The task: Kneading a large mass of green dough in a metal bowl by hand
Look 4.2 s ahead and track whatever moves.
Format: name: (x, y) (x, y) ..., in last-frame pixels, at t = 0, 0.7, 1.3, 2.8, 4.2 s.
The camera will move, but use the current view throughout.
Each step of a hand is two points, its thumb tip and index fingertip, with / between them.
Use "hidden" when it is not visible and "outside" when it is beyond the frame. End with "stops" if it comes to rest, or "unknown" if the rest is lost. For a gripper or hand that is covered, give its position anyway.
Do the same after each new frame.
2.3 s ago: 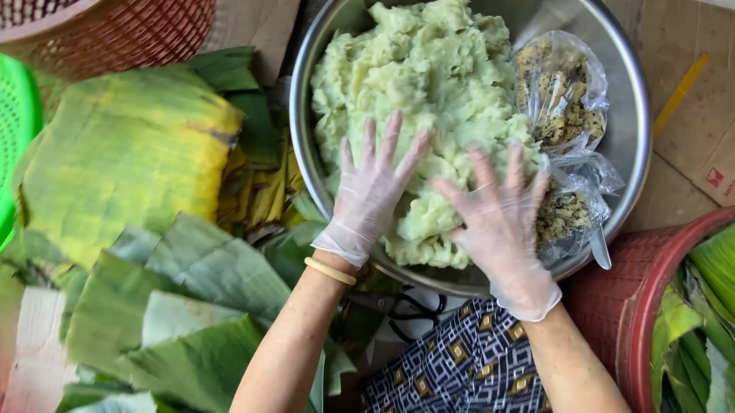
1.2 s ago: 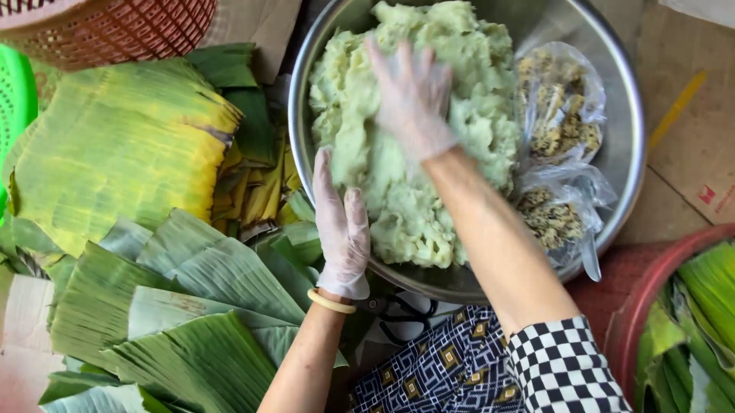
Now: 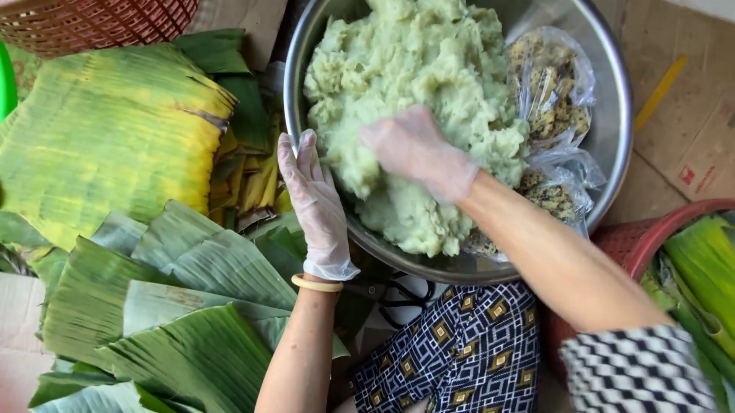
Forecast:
large mass of green dough: (413, 117) (408, 121) (399, 123) (400, 105) (411, 109)
left hand: (288, 170)/(278, 139) (323, 174)/(301, 144) (349, 171)/(330, 135) (409, 95)/(429, 76) (426, 104)/(433, 106)
right hand: (379, 152)/(355, 141) (345, 95)/(315, 68) (413, 133)/(414, 89) (452, 78)/(445, 82) (460, 146)/(455, 155)

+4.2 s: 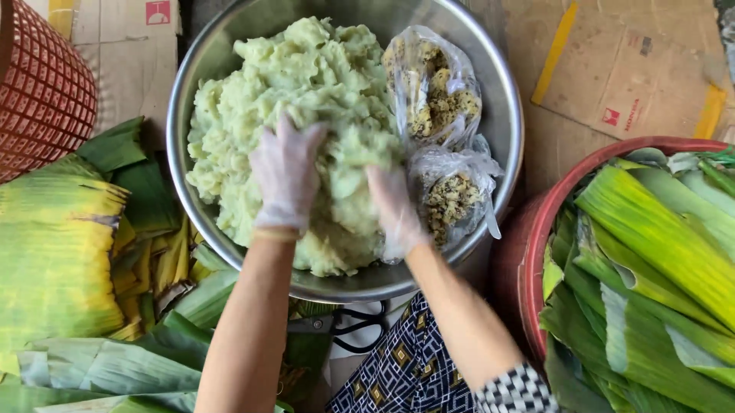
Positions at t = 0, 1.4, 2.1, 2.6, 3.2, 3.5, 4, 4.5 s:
large mass of green dough: (299, 142) (291, 146) (291, 149) (280, 166) (283, 149) (278, 163) (279, 144) (278, 162)
left hand: (314, 132)/(320, 133) (274, 262)/(255, 196) (245, 245)/(224, 213) (253, 237)/(240, 203) (326, 221)/(317, 218) (306, 186)/(303, 159) (262, 205)/(254, 171) (218, 225)/(208, 207)
right hand: (357, 165)/(369, 169) (347, 145)/(340, 106) (271, 153)/(232, 136) (354, 238)/(358, 202) (317, 132)/(310, 108) (324, 237)/(349, 200) (307, 160)/(302, 149) (364, 263)/(357, 215)

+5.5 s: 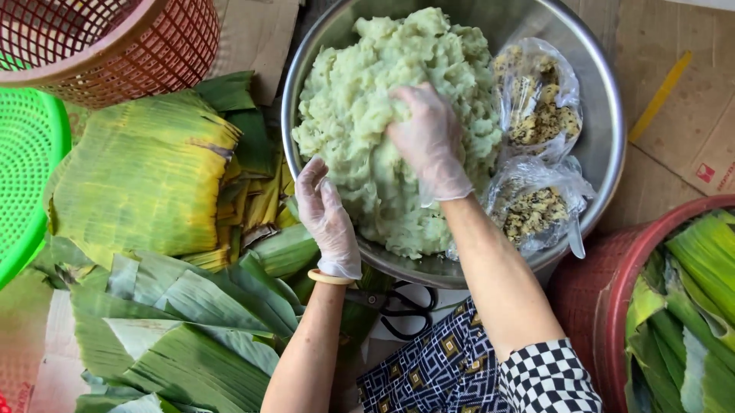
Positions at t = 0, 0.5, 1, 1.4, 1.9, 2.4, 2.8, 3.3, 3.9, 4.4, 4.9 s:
large mass of green dough: (397, 128) (411, 139) (407, 119) (404, 126) (401, 138) (400, 125) (398, 142) (402, 132) (396, 133) (403, 131) (408, 132)
left hand: (326, 181)/(318, 160) (373, 205)/(378, 185) (377, 183)/(380, 172) (362, 197)/(343, 163) (349, 197)/(322, 169) (330, 197)/(299, 172) (346, 188)/(313, 163) (370, 180)/(366, 167) (334, 185)/(321, 146) (351, 128)/(344, 101) (384, 186)/(394, 163)
right hand: (395, 120)/(388, 102) (441, 222)/(470, 164) (400, 220)/(411, 171) (367, 202)/(396, 123) (392, 199)/(409, 193) (343, 170)/(323, 156) (436, 174)/(436, 153) (411, 151)/(407, 87) (351, 166)/(365, 167) (406, 224)/(430, 193) (411, 232)/(448, 173)

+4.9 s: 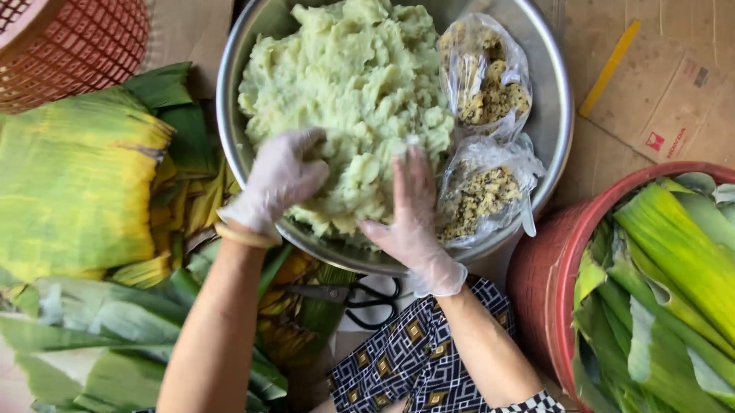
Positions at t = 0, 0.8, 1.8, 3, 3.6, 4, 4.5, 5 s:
large mass of green dough: (345, 115) (344, 117) (338, 124) (341, 118) (353, 106) (357, 109) (343, 104) (366, 105)
left hand: (328, 173)/(338, 148) (246, 184)/(234, 153) (275, 182)/(229, 155) (318, 124)/(319, 109) (412, 83)/(423, 50) (409, 209)/(411, 182) (406, 101)/(419, 98) (383, 234)/(418, 195)
right hand: (361, 219)/(389, 155) (313, 167)/(307, 159) (361, 150)/(359, 128) (418, 178)/(406, 172) (476, 181)/(460, 166) (477, 180)/(470, 164) (475, 183)/(471, 168) (466, 186)/(459, 172)

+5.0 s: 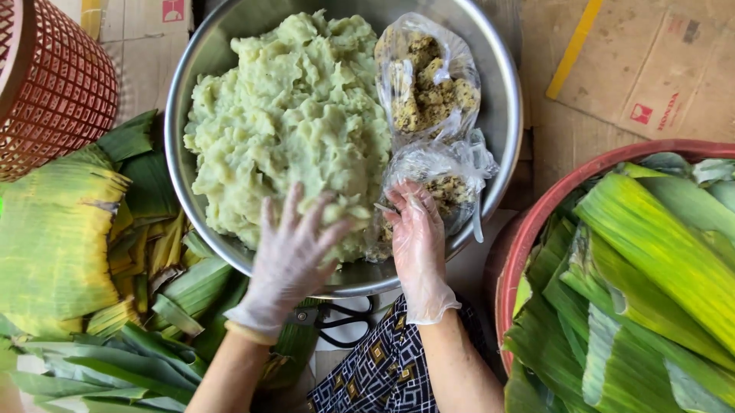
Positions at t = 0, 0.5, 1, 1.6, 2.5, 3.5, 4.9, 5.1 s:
large mass of green dough: (292, 133) (286, 139) (283, 142) (220, 176) (289, 142) (270, 150) (256, 151) (278, 140)
left hand: (334, 255)/(355, 214) (307, 162)/(316, 123) (242, 210)/(196, 189) (238, 212)/(209, 185) (197, 218)/(161, 201) (217, 213)/(219, 192) (225, 211)/(220, 190) (225, 208)/(219, 187)
right hand: (413, 197)/(405, 183) (389, 201)/(401, 174) (297, 165)/(288, 88) (293, 244)/(290, 219) (245, 149)/(247, 131) (317, 153)/(316, 119) (282, 186)/(282, 106) (275, 161)/(276, 126)

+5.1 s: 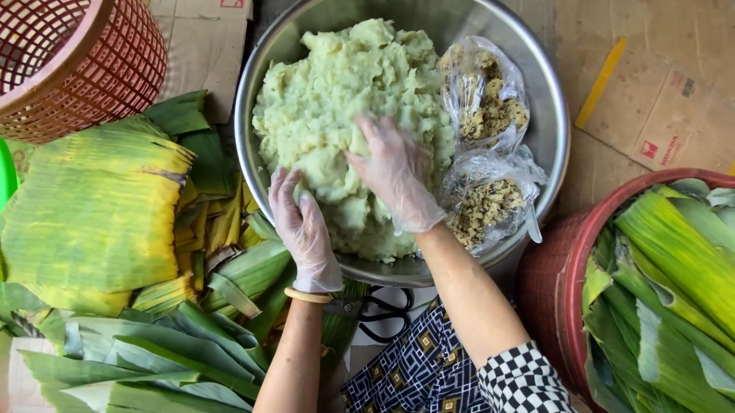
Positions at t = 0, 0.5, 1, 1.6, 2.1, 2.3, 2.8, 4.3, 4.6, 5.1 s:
large mass of green dough: (351, 135) (351, 155) (351, 144) (355, 145) (349, 139) (352, 145) (349, 146) (349, 149) (348, 140) (351, 149)
left hand: (304, 193)/(302, 172) (309, 197)/(304, 177) (303, 200)/(306, 179) (309, 200)/(305, 180) (309, 196)/(307, 175) (308, 197)/(301, 177) (308, 196)/(303, 175) (303, 198)/(290, 176) (361, 171)/(355, 131) (370, 223)/(356, 190)
right hand: (343, 155)/(354, 122) (403, 269)/(403, 217) (399, 103)/(389, 87) (388, 264)/(411, 201) (395, 143)/(392, 116) (411, 210)/(402, 183) (353, 191)/(351, 129) (351, 203)/(352, 134) (366, 165)/(376, 161) (389, 259)/(419, 206)

